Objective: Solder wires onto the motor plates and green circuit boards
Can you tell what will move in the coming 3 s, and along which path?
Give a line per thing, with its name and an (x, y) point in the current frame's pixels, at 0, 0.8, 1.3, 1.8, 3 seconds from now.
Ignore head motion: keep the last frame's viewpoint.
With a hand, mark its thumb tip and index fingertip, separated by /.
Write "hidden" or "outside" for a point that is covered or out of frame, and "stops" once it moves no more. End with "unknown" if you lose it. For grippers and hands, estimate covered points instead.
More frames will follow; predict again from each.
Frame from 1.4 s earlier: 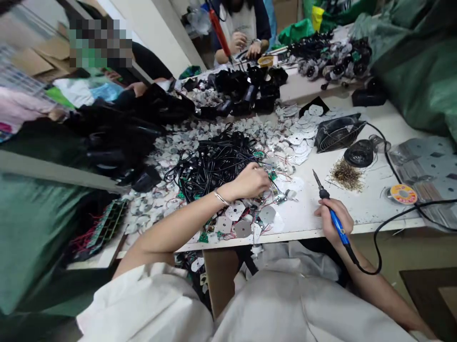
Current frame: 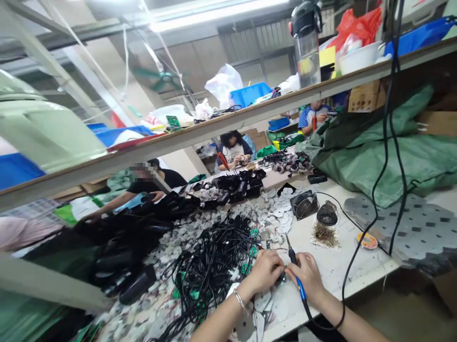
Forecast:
black power cable with wire ends: (278, 276) (268, 258) stops
left hand: (284, 264)/(283, 267) (214, 114)/(217, 114) (225, 114)/(228, 113) unknown

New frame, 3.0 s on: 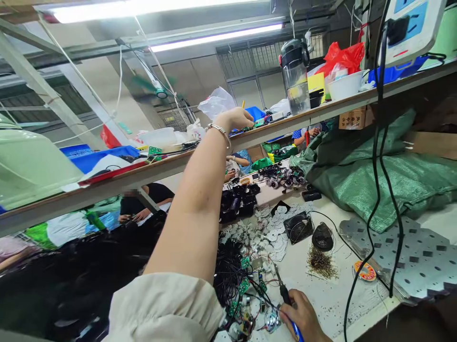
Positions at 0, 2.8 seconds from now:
left hand: (251, 128)/(254, 123) (210, 90)/(204, 81)

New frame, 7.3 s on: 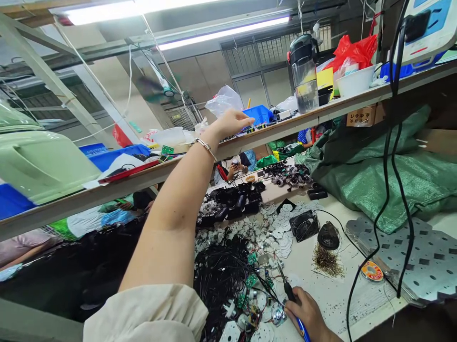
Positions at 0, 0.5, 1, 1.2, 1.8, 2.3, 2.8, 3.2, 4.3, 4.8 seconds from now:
blue soldering iron: (292, 300) (291, 300) (296, 307) (299, 309) (306, 318) (303, 280) (309, 296) (319, 299) (323, 305) (345, 315)
long green circuit board: (260, 126) (255, 124) (249, 129) (232, 93) (290, 275) (304, 310) (310, 315) (309, 307) (306, 297) (306, 297)
black power cable with wire ends: (267, 288) (267, 288) (267, 288) (267, 288) (267, 288) (267, 288) (262, 273) (268, 281) (274, 280) (271, 280)
left hand: (251, 123)/(249, 126) (249, 126)/(247, 125) (246, 126)/(240, 122) (230, 101)/(227, 98) (288, 286)/(282, 283) (308, 314)/(306, 310) (287, 295)/(292, 294) (299, 302)/(301, 303) (302, 302)/(301, 306) (293, 292)/(294, 297)

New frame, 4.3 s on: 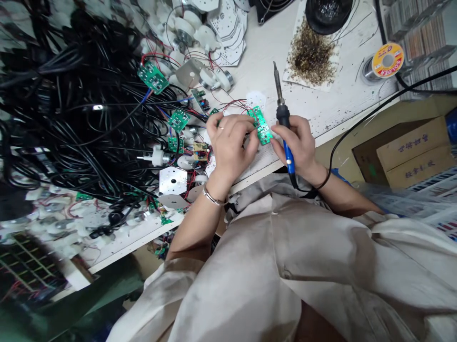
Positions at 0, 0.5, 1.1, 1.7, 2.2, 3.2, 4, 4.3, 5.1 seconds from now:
blue soldering iron: (285, 131) (317, 137) (267, 118) (259, 123) (290, 126) (310, 121) (364, 92) (364, 92) (285, 139)
long green circuit board: (261, 125) (260, 125) (260, 129) (255, 136) (271, 137) (257, 133) (261, 131) stops
black power cable with wire ends: (199, 115) (195, 115) (202, 120) (196, 124) (192, 124) (200, 120) (203, 110) (200, 112) (203, 121)
left hand: (255, 133)/(254, 136) (242, 123)/(243, 128) (248, 140)/(249, 142) (238, 146)/(239, 150) (248, 133)/(249, 137) (251, 140)/(251, 144) (256, 138)/(256, 142) (256, 137)/(256, 142) (254, 144)/(255, 150)
right hand: (273, 142)/(269, 127) (310, 131)/(304, 124) (268, 122)/(253, 123) (260, 131)/(245, 125) (267, 149)/(273, 124) (297, 125)/(292, 110) (357, 72)/(352, 65) (359, 68)/(355, 61) (276, 144)/(271, 130)

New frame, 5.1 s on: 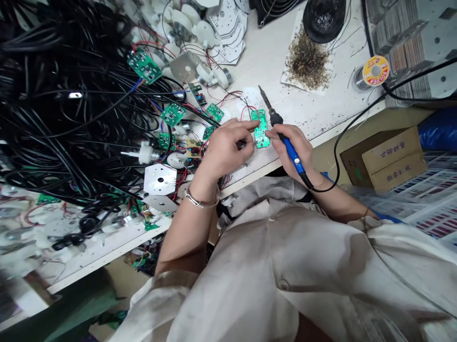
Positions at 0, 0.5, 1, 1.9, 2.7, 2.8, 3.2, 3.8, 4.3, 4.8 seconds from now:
blue soldering iron: (283, 139) (313, 174) (307, 173) (302, 170) (281, 149) (281, 149) (281, 148) (286, 149) (303, 175) (303, 175)
right hand: (274, 143)/(270, 130) (306, 168)/(303, 164) (294, 164)/(292, 160) (290, 165)/(288, 158) (273, 154)/(271, 142) (273, 153)/(272, 142) (272, 152)/(269, 139) (280, 158)/(277, 146) (291, 168)/(288, 163) (291, 170)/(289, 164)

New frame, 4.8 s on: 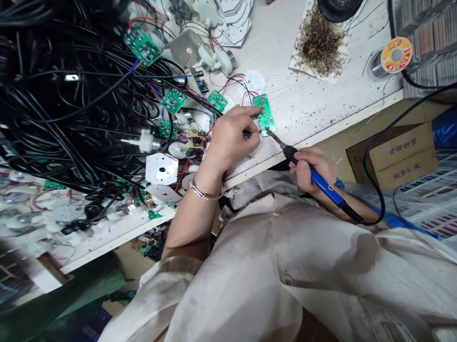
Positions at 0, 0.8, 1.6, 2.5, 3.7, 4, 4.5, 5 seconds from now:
blue soldering iron: (308, 169) (314, 164) (290, 137) (293, 139) (311, 168) (318, 158) (306, 123) (294, 127)
right hand: (296, 163)/(295, 157) (302, 159)/(301, 151) (278, 144)/(279, 128) (286, 148)/(285, 134) (297, 164)/(296, 156) (306, 157)/(310, 142) (294, 129)/(295, 114) (280, 135)/(280, 120)

